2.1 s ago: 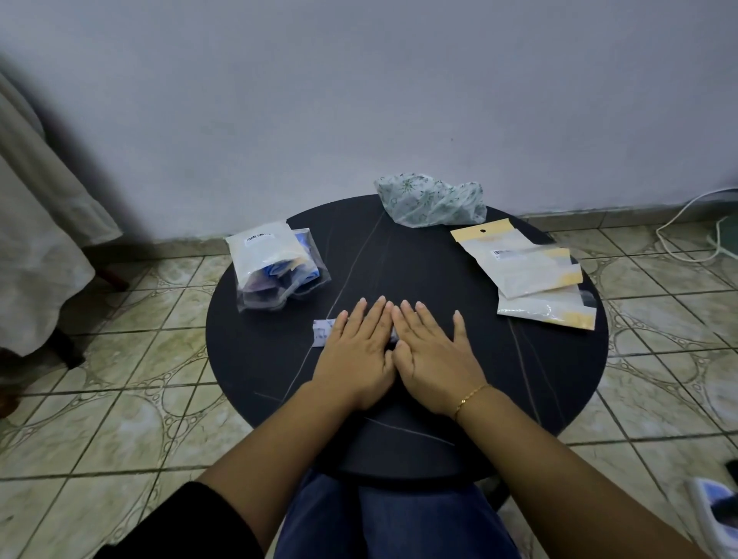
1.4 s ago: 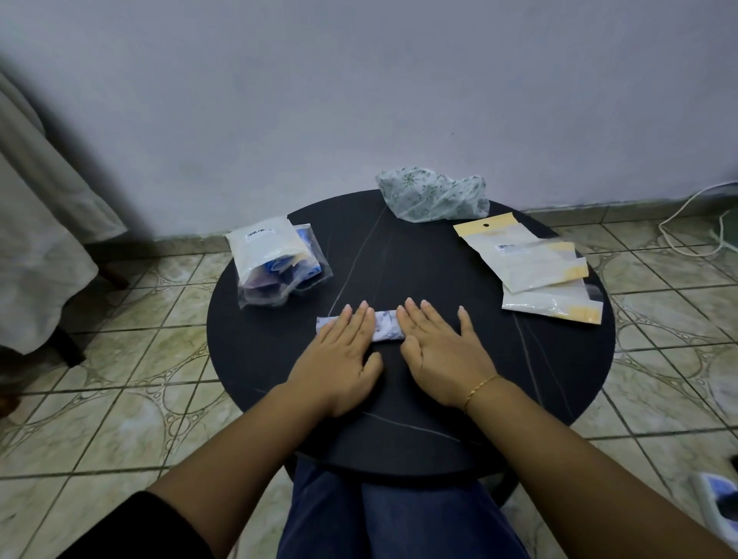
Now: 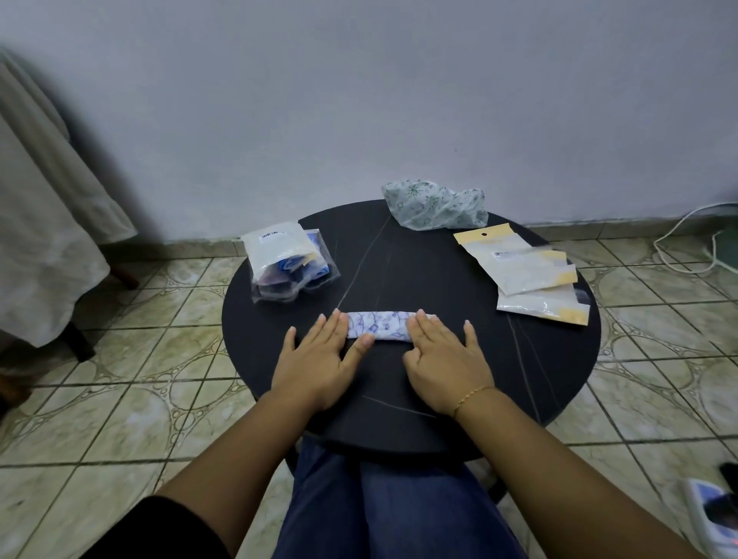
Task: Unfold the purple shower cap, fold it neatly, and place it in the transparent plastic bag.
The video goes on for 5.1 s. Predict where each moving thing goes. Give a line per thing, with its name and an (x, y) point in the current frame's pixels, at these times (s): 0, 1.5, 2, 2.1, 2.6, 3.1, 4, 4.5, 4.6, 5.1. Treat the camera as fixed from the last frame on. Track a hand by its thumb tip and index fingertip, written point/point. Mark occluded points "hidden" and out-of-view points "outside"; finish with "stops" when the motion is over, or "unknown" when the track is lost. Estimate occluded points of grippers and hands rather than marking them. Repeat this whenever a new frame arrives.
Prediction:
purple patterned shower cap: (383, 326) (513, 276) (550, 285) (548, 284) (531, 279) (489, 284) (476, 360) (442, 358) (431, 356) (419, 347)
clear plastic bag with yellow header: (513, 259) (513, 259) (509, 259) (511, 257) (435, 282) (393, 304) (379, 301) stops
left hand: (368, 338)/(346, 310) (486, 282)/(500, 304) (519, 269)/(508, 260) (513, 267)/(514, 267) (414, 312)/(421, 311) (399, 369)/(395, 368) (399, 360)/(412, 333) (404, 359)/(404, 311) (404, 362)/(405, 312) (406, 368)/(412, 320)
right hand: (413, 345)/(411, 309) (497, 310)/(506, 301) (525, 312)/(535, 307) (526, 312)/(535, 308) (516, 308)/(525, 303) (488, 309)/(492, 303) (501, 347)/(477, 346) (463, 354)/(442, 347) (454, 357)/(434, 348) (427, 343)/(413, 328)

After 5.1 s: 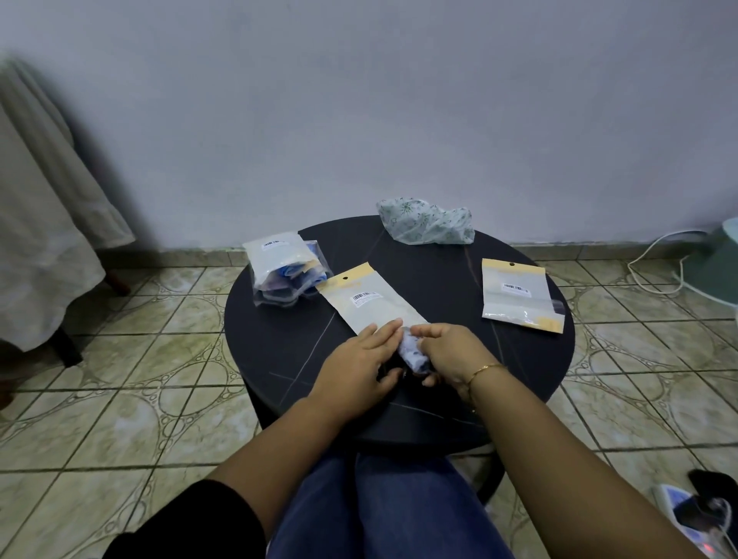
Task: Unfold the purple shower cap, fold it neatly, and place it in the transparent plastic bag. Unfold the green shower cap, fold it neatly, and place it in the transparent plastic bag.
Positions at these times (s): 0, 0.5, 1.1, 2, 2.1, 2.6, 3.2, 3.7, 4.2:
purple patterned shower cap: (411, 348) (416, 341) (406, 335) (394, 315) (393, 313) (387, 304) (368, 284) (353, 270) (353, 270)
clear plastic bag with yellow header: (370, 305) (375, 303) (373, 302) (385, 298) (388, 296) (376, 275) (341, 248) stops
left hand: (398, 368)/(404, 323) (403, 369)/(403, 319) (401, 370)/(401, 316) (378, 347)/(393, 325) (377, 342)/(390, 324) (361, 294)/(369, 280) (363, 257)/(356, 257) (412, 242)/(395, 229) (421, 205)/(384, 188)
right hand: (418, 343)/(405, 331) (413, 371)/(419, 327) (419, 338)/(424, 342) (406, 333)/(399, 333) (405, 333)/(393, 331) (393, 313)/(387, 299) (364, 280)/(360, 269) (424, 251)/(425, 244) (442, 225)/(477, 203)

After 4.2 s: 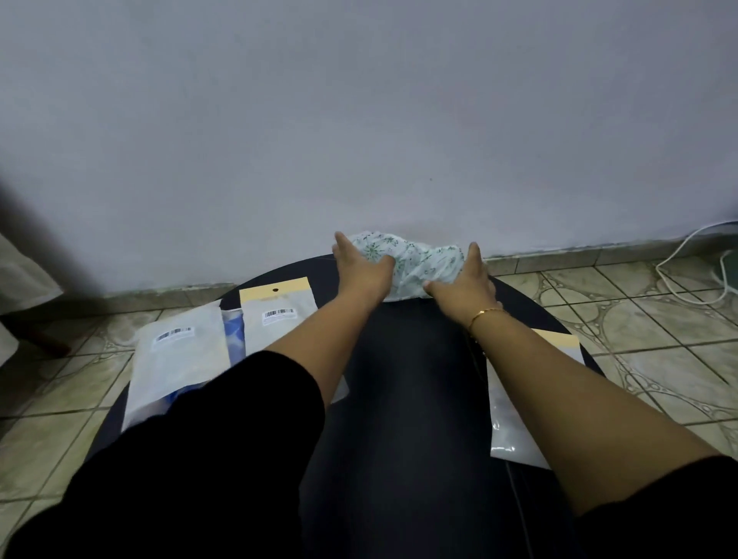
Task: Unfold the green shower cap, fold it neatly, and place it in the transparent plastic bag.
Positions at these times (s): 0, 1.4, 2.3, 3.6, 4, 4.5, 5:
green floral shower cap: (407, 266) (407, 279) outside (362, 540) outside outside (396, 552)
left hand: (391, 254)/(338, 230) (381, 261)/(373, 290) (216, 534)/(204, 496) outside outside/(218, 556) outside (248, 544)/(214, 503)
right hand: (425, 278)/(472, 241) (436, 286)/(444, 255) (539, 530)/outside (522, 521)/(521, 542) (593, 532)/(546, 523) outside (532, 547)/outside

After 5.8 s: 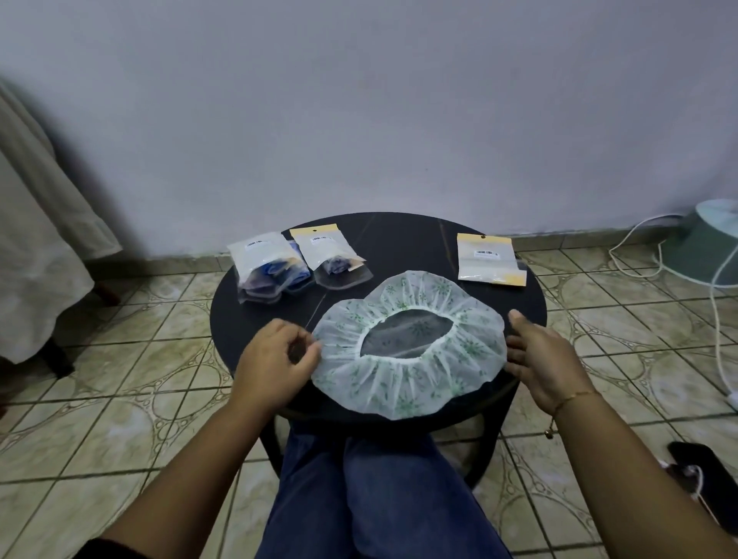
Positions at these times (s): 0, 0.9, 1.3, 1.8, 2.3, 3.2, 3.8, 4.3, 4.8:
green floral shower cap: (408, 345) (405, 371) (407, 379) (395, 375) (378, 373) (379, 364) (391, 360) (382, 363) (387, 374)
left hand: (322, 340)/(312, 344) (327, 297)/(325, 324) (341, 295)/(322, 327) (311, 303)/(301, 324) (267, 310)/(258, 354) (284, 366)/(267, 366) (313, 366)/(317, 357) (334, 355)/(316, 375) (304, 296)/(301, 329)
right hand: (508, 311)/(493, 324) (470, 301)/(484, 332) (468, 305)/(480, 333) (483, 303)/(486, 326) (482, 317)/(486, 352) (482, 326)/(489, 359) (485, 335)/(484, 349) (469, 330)/(486, 310) (451, 311)/(465, 329)

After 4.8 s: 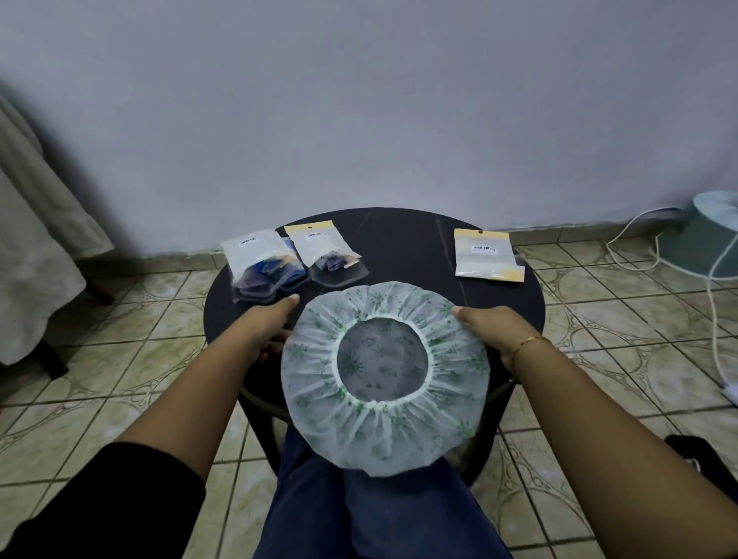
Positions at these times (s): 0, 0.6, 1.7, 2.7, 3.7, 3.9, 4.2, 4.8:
green floral shower cap: (384, 372) (382, 377) (380, 377) (377, 333) (377, 329) stops
left hand: (299, 295)/(297, 328) (289, 303)/(282, 325) (286, 406)/(304, 386) (287, 324)/(273, 361) (373, 339)/(372, 305) (375, 341)/(371, 308) (377, 342)/(364, 303) (378, 331)/(374, 294)
right hand: (448, 308)/(463, 327) (456, 304)/(472, 321) (481, 396)/(471, 383) (461, 324)/(464, 338) (394, 337)/(397, 305) (398, 332)/(394, 308) (403, 331)/(400, 306) (386, 315)/(388, 294)

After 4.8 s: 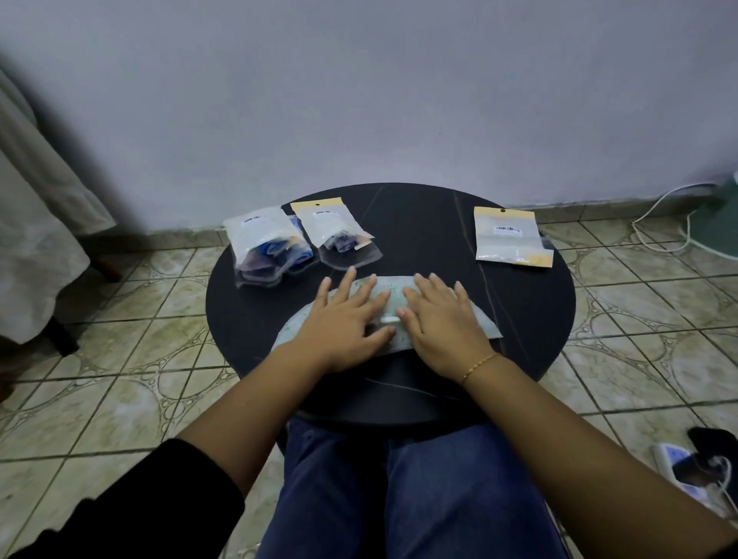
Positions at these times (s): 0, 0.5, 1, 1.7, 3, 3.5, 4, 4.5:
green floral shower cap: (391, 312) (388, 314) (380, 314) (383, 312) (414, 310) (420, 300) stops
left hand: (392, 322)/(388, 280) (382, 328)/(379, 290) (371, 300)/(367, 271) (374, 321)/(378, 290) (387, 323)/(388, 304) (415, 366)/(426, 344) (424, 366)/(414, 367) (429, 348)/(425, 344)
right hand: (402, 305)/(403, 280) (397, 311)/(390, 283) (390, 299)/(386, 274) (392, 305)/(397, 278) (425, 292)/(434, 281) (448, 347)/(437, 342) (459, 395)/(450, 372) (459, 348)/(456, 350)

